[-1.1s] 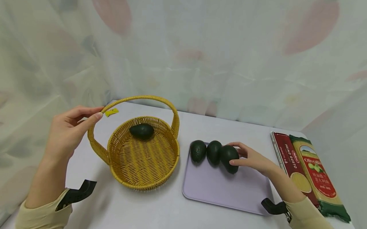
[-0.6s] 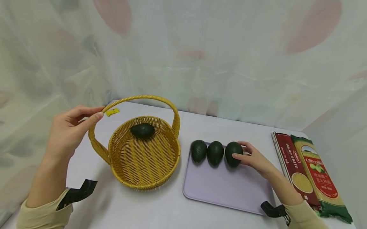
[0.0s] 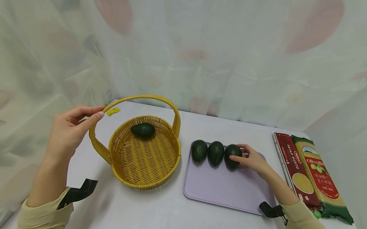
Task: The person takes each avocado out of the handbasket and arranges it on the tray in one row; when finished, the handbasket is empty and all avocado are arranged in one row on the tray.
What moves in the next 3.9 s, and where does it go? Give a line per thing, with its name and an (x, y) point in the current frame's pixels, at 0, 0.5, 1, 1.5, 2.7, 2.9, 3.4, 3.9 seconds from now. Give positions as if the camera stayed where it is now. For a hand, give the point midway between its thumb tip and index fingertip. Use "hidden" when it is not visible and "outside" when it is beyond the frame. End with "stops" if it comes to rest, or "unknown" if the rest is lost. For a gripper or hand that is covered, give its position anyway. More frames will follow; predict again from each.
right hand: (230, 152) (230, 151) (234, 146) (221, 142) (168, 143) (160, 143) (144, 137) (137, 130)

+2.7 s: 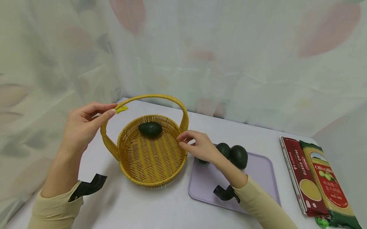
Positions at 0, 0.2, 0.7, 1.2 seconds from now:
right hand: (175, 143) (167, 142) (152, 135) (145, 129)

